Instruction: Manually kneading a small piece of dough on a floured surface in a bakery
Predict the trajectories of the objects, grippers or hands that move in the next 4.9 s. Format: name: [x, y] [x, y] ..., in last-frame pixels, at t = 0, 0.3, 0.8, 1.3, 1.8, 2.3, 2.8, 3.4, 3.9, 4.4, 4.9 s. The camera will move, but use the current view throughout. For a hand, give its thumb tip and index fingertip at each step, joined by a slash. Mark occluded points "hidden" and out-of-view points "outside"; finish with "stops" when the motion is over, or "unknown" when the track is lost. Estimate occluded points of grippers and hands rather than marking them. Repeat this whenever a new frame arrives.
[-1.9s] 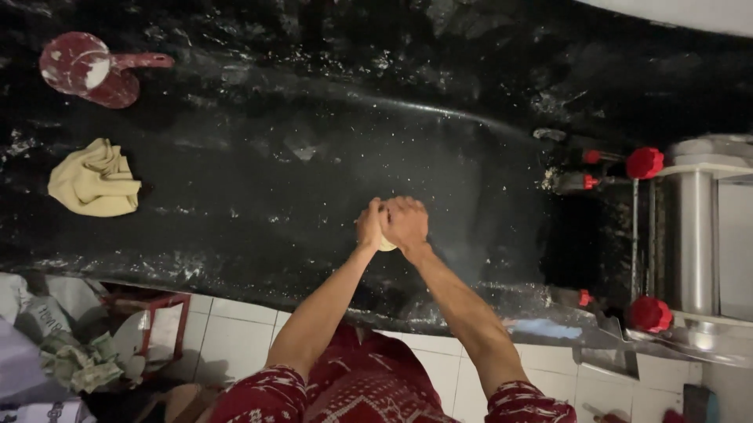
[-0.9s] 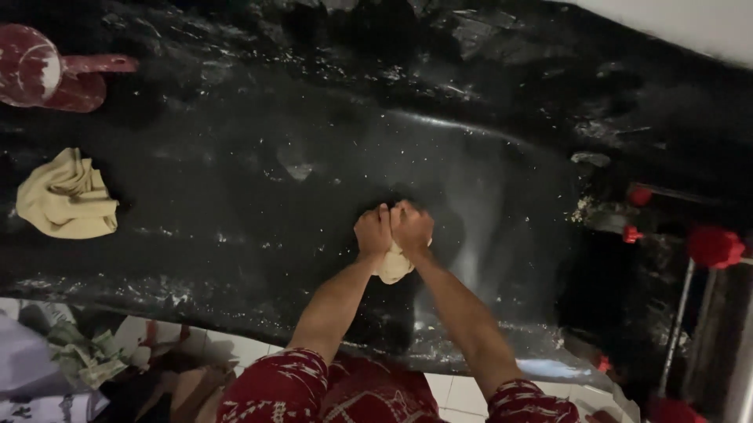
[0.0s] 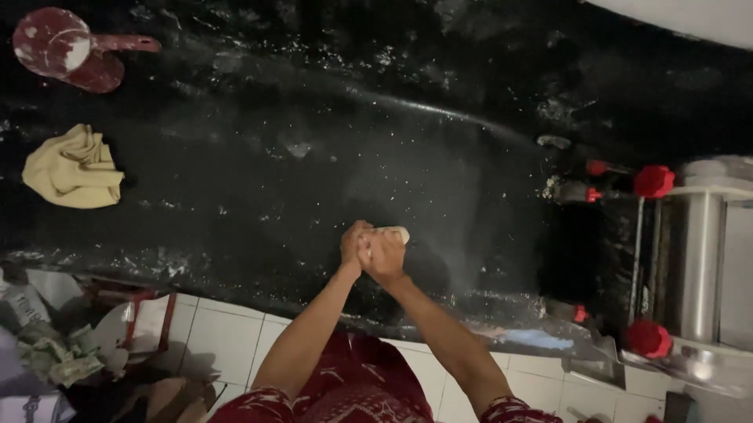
pale yellow lump of dough: [386, 241] [381, 243] [375, 239] [376, 241] [372, 243] [377, 221] [378, 209] [376, 201] [379, 211] [401, 198] [403, 186]
left hand: [365, 224]/[372, 223] [367, 229]/[368, 228] [357, 223]/[358, 219] [357, 212]/[359, 219] [383, 285]/[369, 250] [364, 203]/[361, 208] [364, 189]/[367, 188] [352, 173]/[356, 186] [367, 194]/[379, 195] [403, 179]/[398, 171] [399, 169]/[400, 167]
right hand: [366, 234]/[373, 239] [384, 238]/[383, 234] [377, 219]/[388, 210] [387, 205]/[384, 203] [392, 204]/[391, 205] [386, 202]/[385, 200] [391, 189]/[392, 185] [387, 174]/[391, 184] [366, 206]/[380, 193] [401, 191]/[409, 174] [409, 179]/[422, 167]

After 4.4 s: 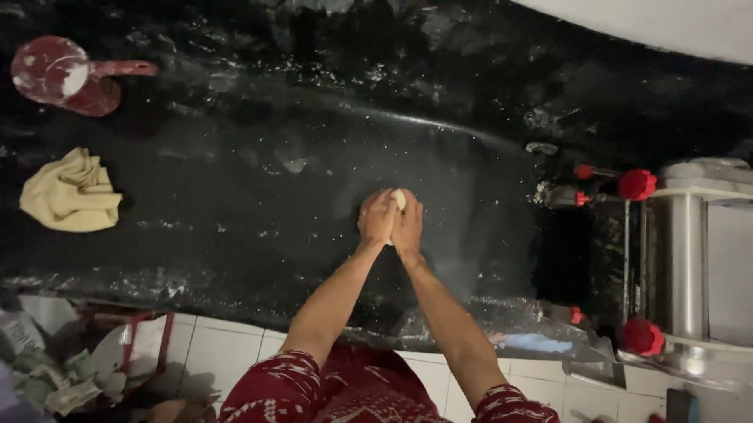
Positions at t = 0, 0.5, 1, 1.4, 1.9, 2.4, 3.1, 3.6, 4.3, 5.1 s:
pale yellow lump of dough: [395, 211] [397, 199] [401, 213] [391, 229] [389, 222] [387, 224] [388, 221] [392, 227] [410, 233] [406, 237]
left hand: [396, 193]/[391, 185] [393, 183]/[394, 182] [384, 187]/[384, 185] [392, 195]/[389, 205] [382, 189]/[375, 196] [392, 173]/[381, 185] [380, 223]/[364, 199] [385, 224]/[366, 200] [406, 250]/[400, 210] [393, 267]/[401, 224]
right hand: [395, 205]/[402, 188] [402, 193]/[415, 180] [400, 191]/[418, 188] [393, 204]/[400, 215] [396, 202]/[403, 211] [406, 230]/[409, 238] [401, 234]/[415, 206] [408, 215]/[416, 225] [425, 219]/[429, 223] [427, 242]/[438, 235]

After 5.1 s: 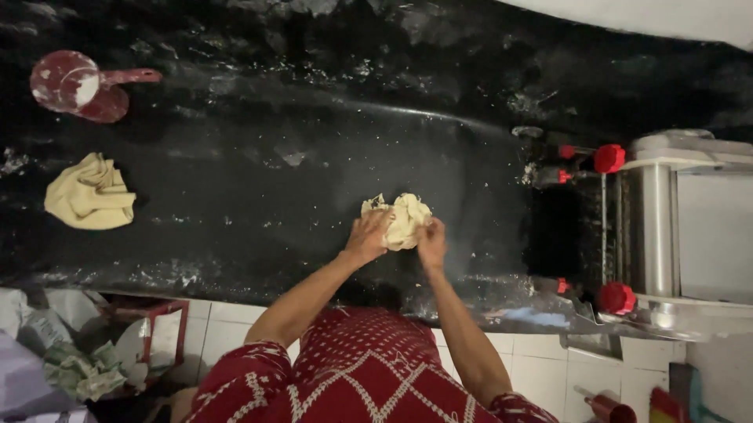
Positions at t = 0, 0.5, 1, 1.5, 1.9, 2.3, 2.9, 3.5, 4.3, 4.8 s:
pale yellow lump of dough: [400, 221] [395, 222] [412, 218] [401, 202] [399, 196] [393, 200] [396, 215] [393, 192] [393, 213] [381, 214]
left hand: [389, 250]/[394, 209] [371, 226]/[376, 215] [400, 210]/[394, 207] [388, 178]/[382, 175] [401, 187]/[383, 176] [390, 191]/[376, 183] [401, 177]/[410, 202] [394, 188]/[381, 176] [392, 197]/[386, 199] [377, 199]/[368, 201]
right hand: [420, 225]/[430, 218] [407, 210]/[412, 206] [410, 215]/[432, 196] [411, 208]/[426, 188] [404, 185]/[419, 177] [405, 176]/[410, 173] [413, 194]/[418, 187] [405, 190]/[417, 180] [400, 219]/[415, 205] [405, 214]/[403, 215]

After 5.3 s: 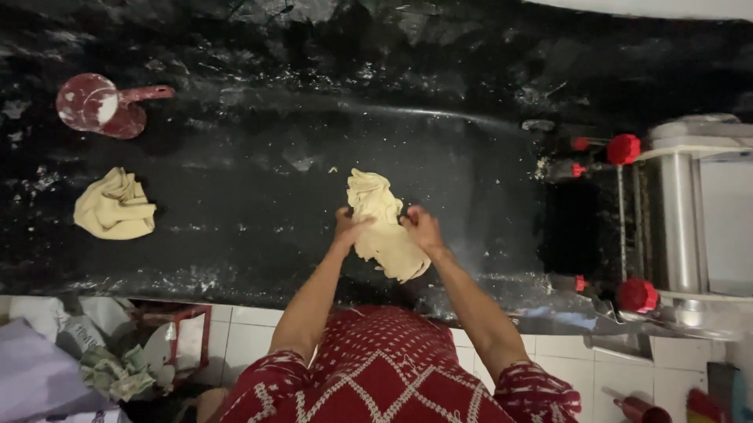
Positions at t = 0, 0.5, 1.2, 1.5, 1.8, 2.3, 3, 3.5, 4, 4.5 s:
pale yellow lump of dough: [384, 227] [377, 216] [380, 222] [378, 220] [379, 221] [373, 224] [379, 215] [372, 212] [366, 213] [362, 212]
left hand: [376, 218]/[348, 209] [375, 183]/[355, 189] [353, 177]/[353, 188] [355, 174]/[354, 185] [367, 174]/[375, 183] [366, 170]/[361, 179] [377, 185]/[372, 179] [363, 179]/[340, 168] [354, 207]/[329, 190] [373, 233]/[377, 249]
right hand: [403, 219]/[407, 212] [370, 189]/[390, 187] [370, 192]/[377, 190] [371, 196]/[379, 192] [390, 201]/[392, 196] [377, 180]/[376, 178] [395, 183]/[402, 170] [377, 183]/[388, 166] [385, 234]/[390, 224] [374, 224]/[375, 210]

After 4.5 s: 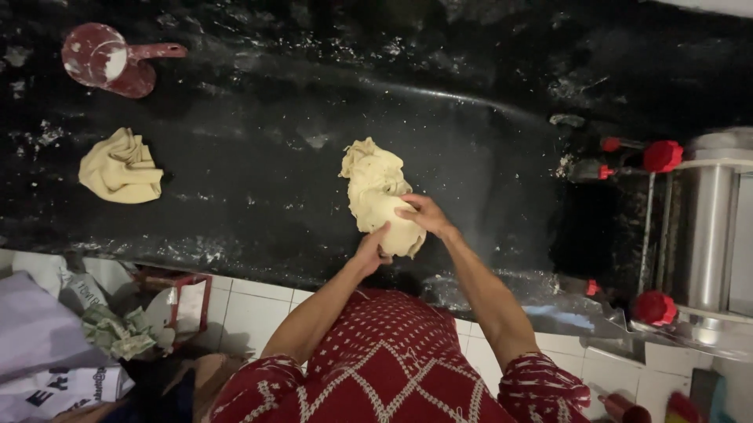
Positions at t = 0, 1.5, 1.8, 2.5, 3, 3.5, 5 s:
pale yellow lump of dough: [381, 197] [378, 202] [375, 201] [374, 195] [380, 197] [381, 193] [390, 174]
left hand: [391, 220]/[393, 235] [394, 225]/[390, 235] [388, 222]/[382, 236] [383, 220]/[391, 234] [413, 232]/[399, 240] [386, 222]/[371, 205] [417, 186]/[389, 161]
right hand: [393, 211]/[394, 195] [399, 233]/[408, 236] [397, 243]/[404, 245] [401, 204]/[407, 196] [400, 207]/[392, 202] [404, 194]/[400, 188] [388, 126]/[394, 131]

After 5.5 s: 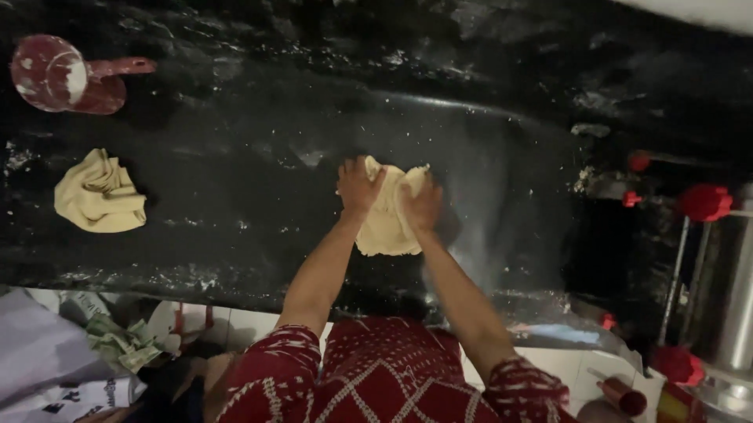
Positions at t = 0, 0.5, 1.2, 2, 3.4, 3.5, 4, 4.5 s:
left hand: [386, 170]/[363, 156] [374, 164]/[370, 178] [367, 169]/[370, 166] [407, 182]/[398, 162] [423, 180]/[419, 161] [423, 180]/[420, 160] [408, 205]/[417, 190] [403, 204]/[411, 194]
right hand: [404, 186]/[427, 174] [390, 164]/[403, 170] [415, 157]/[414, 169] [406, 232]/[420, 229] [415, 234]/[410, 241] [417, 235]/[420, 241] [393, 233]/[402, 235] [394, 247]/[394, 253]

